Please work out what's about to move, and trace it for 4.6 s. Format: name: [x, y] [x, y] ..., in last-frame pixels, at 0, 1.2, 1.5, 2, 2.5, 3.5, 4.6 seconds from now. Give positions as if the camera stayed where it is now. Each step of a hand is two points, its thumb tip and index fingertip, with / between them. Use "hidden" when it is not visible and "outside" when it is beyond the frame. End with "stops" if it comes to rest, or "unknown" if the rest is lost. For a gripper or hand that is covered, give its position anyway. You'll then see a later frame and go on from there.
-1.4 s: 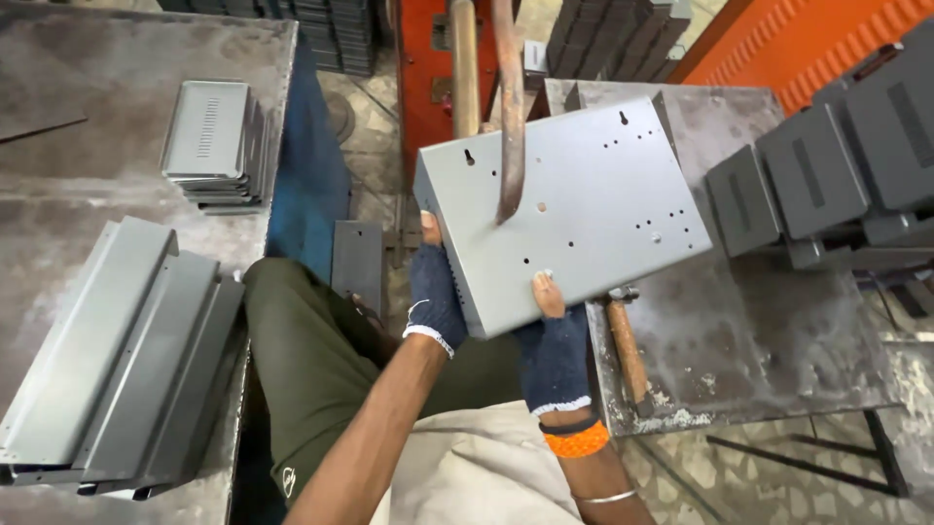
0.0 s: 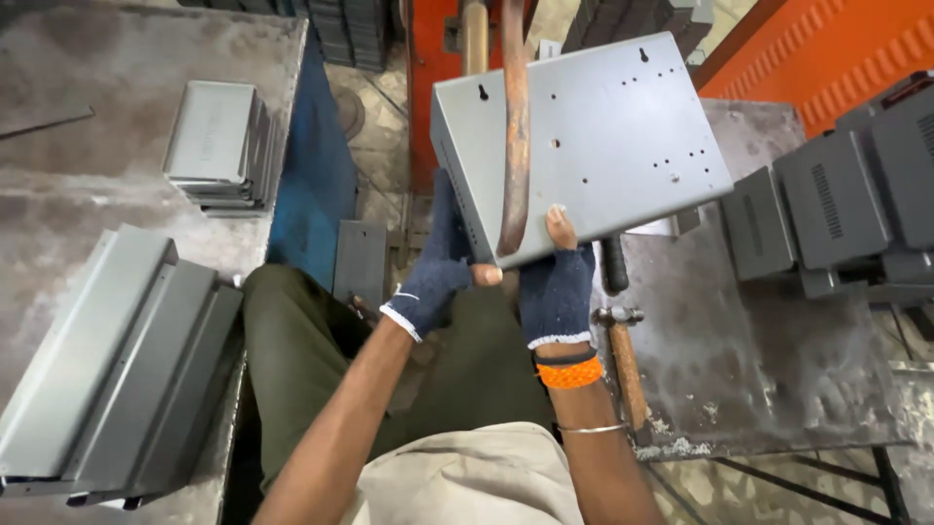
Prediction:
grey sheet-metal casing with vented end: [576, 146] [543, 176] [542, 155] [543, 152] [543, 150] [549, 143] [535, 136]
left hand: [501, 276]/[441, 171] [441, 212]/[463, 183] [438, 218]/[456, 201] [447, 215]/[462, 198] [447, 215]/[464, 196] [456, 232]/[476, 214] [505, 248]/[473, 209]
right hand: [553, 214]/[555, 202] [608, 200]/[595, 197] [609, 186]/[592, 176] [600, 192]/[592, 175] [603, 204]/[587, 183] [619, 188]/[610, 171] [620, 168]/[606, 156]

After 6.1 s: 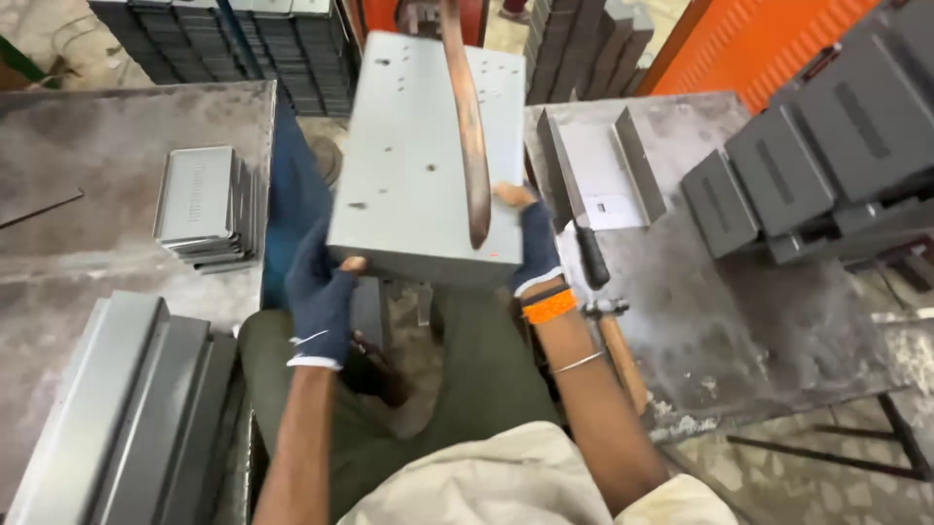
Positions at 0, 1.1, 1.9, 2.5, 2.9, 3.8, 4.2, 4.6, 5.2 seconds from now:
grey sheet-metal casing with vented end: [433, 157] [508, 206] [506, 209] [506, 202] [515, 228] [407, 367] [298, 251] [305, 204] [310, 208]
left hand: [362, 264]/[327, 225] [448, 271]/[413, 200] [448, 279]/[418, 209] [389, 227]/[405, 183] [354, 231]/[418, 188] [382, 296]/[371, 343] [418, 239]/[393, 245] [414, 219]/[398, 215] [426, 217]/[407, 211]
right hand: [512, 202]/[507, 181] [489, 199]/[507, 203] [485, 205]/[503, 211] [492, 199]/[500, 197] [484, 201]/[512, 220] [562, 272]/[551, 263] [448, 292]/[464, 219] [451, 266]/[466, 205] [458, 262]/[474, 210]

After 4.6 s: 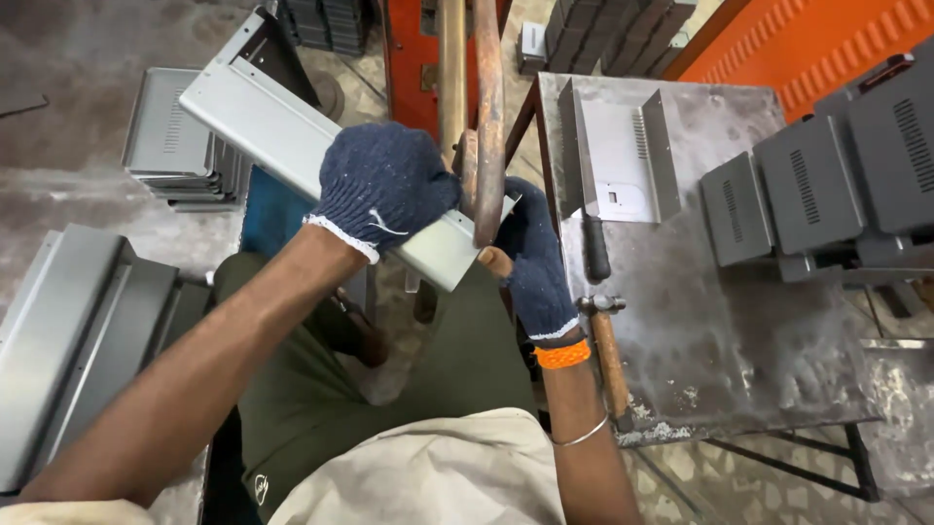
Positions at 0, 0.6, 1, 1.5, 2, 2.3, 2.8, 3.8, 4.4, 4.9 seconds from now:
grey sheet-metal casing with vented end: [339, 160] [345, 165] [355, 171] [371, 160] [351, 225] [477, 380] [749, 378] [744, 347] stops
grey bent sheet-metal base with holes: [51, 350] [51, 350] [51, 350] [51, 350] [51, 350] [51, 350] [51, 350] [51, 350] outside [188, 132]
left hand: [443, 187]/[424, 180] [455, 187]/[434, 176] [458, 185]/[436, 184] [474, 175]/[448, 164] [470, 225]/[445, 238] [616, 401]/[574, 412] [675, 400]/[667, 396] [237, 253]/[210, 247] [47, 285]/outside [152, 158]/[83, 105]
right hand: [479, 247]/[503, 180] [488, 244]/[511, 187] [488, 242]/[501, 181] [512, 213]/[511, 175] [544, 215]/[527, 195] [668, 302]/[644, 353] [671, 367]/[696, 369] [364, 313]/[374, 303] [179, 279]/[180, 248] [255, 214]/[286, 171]

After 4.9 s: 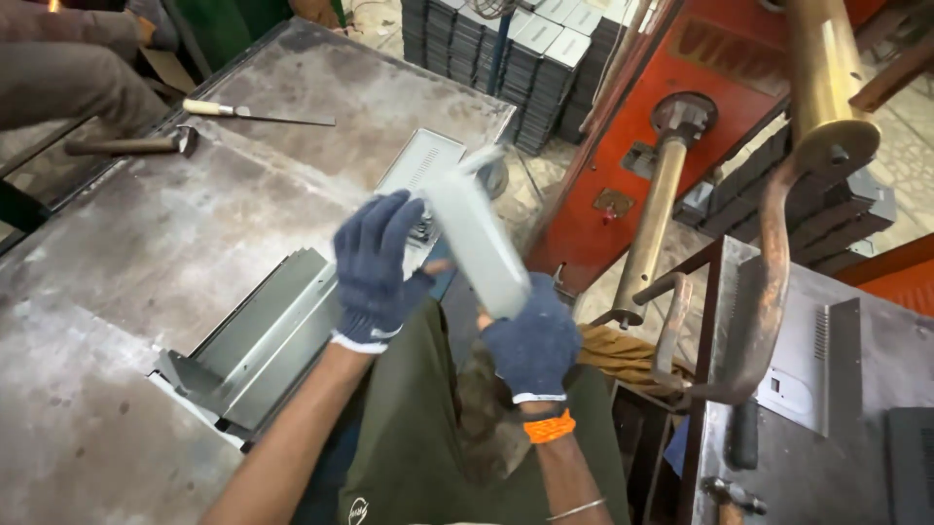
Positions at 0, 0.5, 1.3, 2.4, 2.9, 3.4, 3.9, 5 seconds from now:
grey bent sheet-metal base with holes: [474, 241] [541, 253] [723, 377] [930, 515] [861, 465] [892, 484] [867, 476] [891, 446]
small grey vented end panel: [420, 168] [419, 171] [417, 276] [574, 354] [604, 378] [617, 392] [621, 384] [666, 347]
left hand: [449, 257]/[429, 210] [448, 201]/[440, 195] [426, 294]/[471, 302] [613, 422]/[612, 403] [586, 366]/[608, 400] [599, 372]/[622, 414] [633, 359]/[618, 375] [671, 450]/[647, 325]
right hand: [481, 313]/[519, 287] [527, 326]/[566, 313] [595, 333]/[657, 338] [803, 471]/[795, 462] [750, 479]/[742, 452] [762, 492]/[750, 462] [753, 485]/[734, 452] [776, 415]/[769, 413]

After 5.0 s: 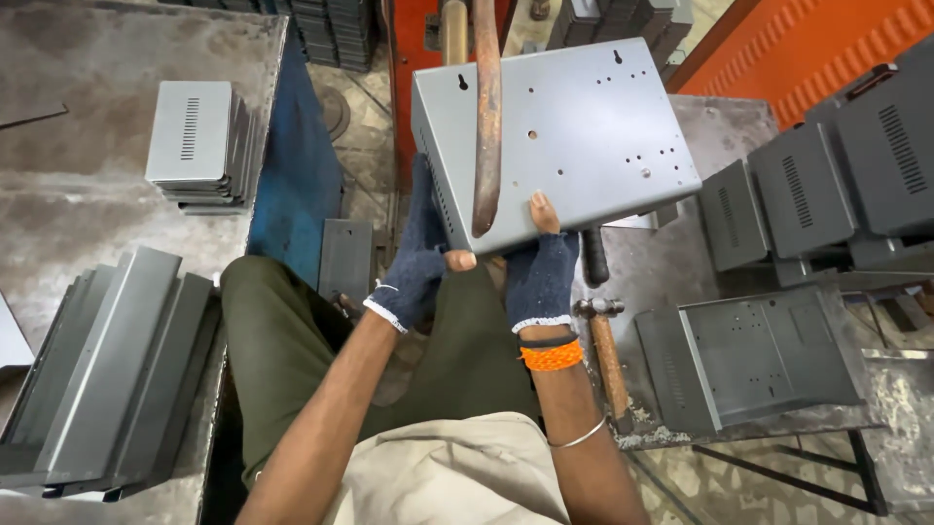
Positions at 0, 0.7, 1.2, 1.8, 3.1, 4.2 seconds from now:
grey bent sheet-metal base with holes: [555, 143] [546, 140] [557, 136] [544, 148] [554, 129] [523, 123]
small grey vented end panel: [436, 168] [432, 171] [435, 167] [512, 264] [518, 255] [498, 252]
left hand: [475, 261]/[424, 157] [473, 261]/[408, 155] [474, 254]/[418, 150] [426, 204]/[448, 170] [442, 212]/[461, 182] [436, 238]/[380, 170]
right hand: [538, 185]/[547, 192] [534, 194]/[530, 186] [540, 195]/[542, 181] [614, 186]/[595, 183] [622, 198]/[603, 183] [600, 173]/[585, 170]

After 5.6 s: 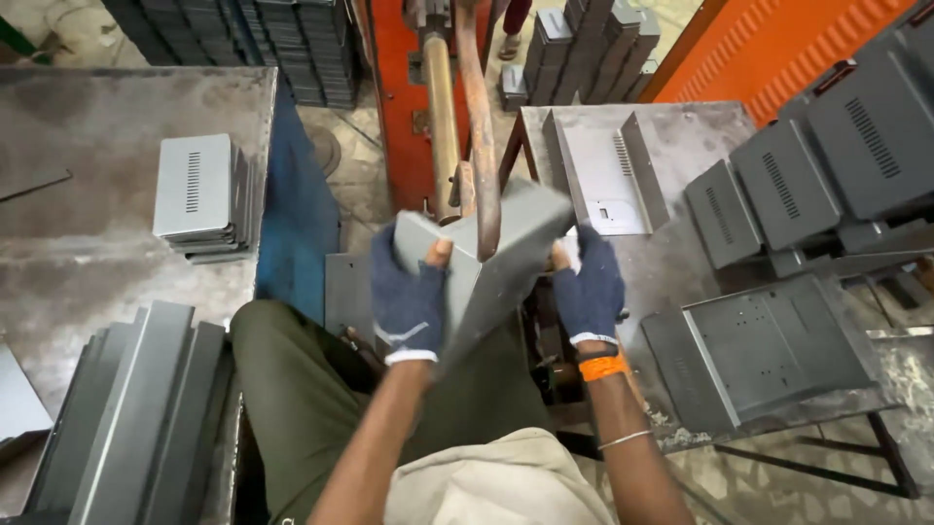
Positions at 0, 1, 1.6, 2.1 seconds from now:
grey bent sheet-metal base with holes: [489, 270] [566, 212] [568, 216] [564, 222]
small grey vented end panel: [430, 277] [444, 247] stops
left hand: [450, 232]/[401, 218] [463, 265]/[436, 196] [465, 267]/[436, 206] [457, 267]/[434, 202]
right hand: [547, 246]/[575, 224] [506, 199]/[522, 198] [506, 197]/[526, 202] [508, 204]/[525, 211]

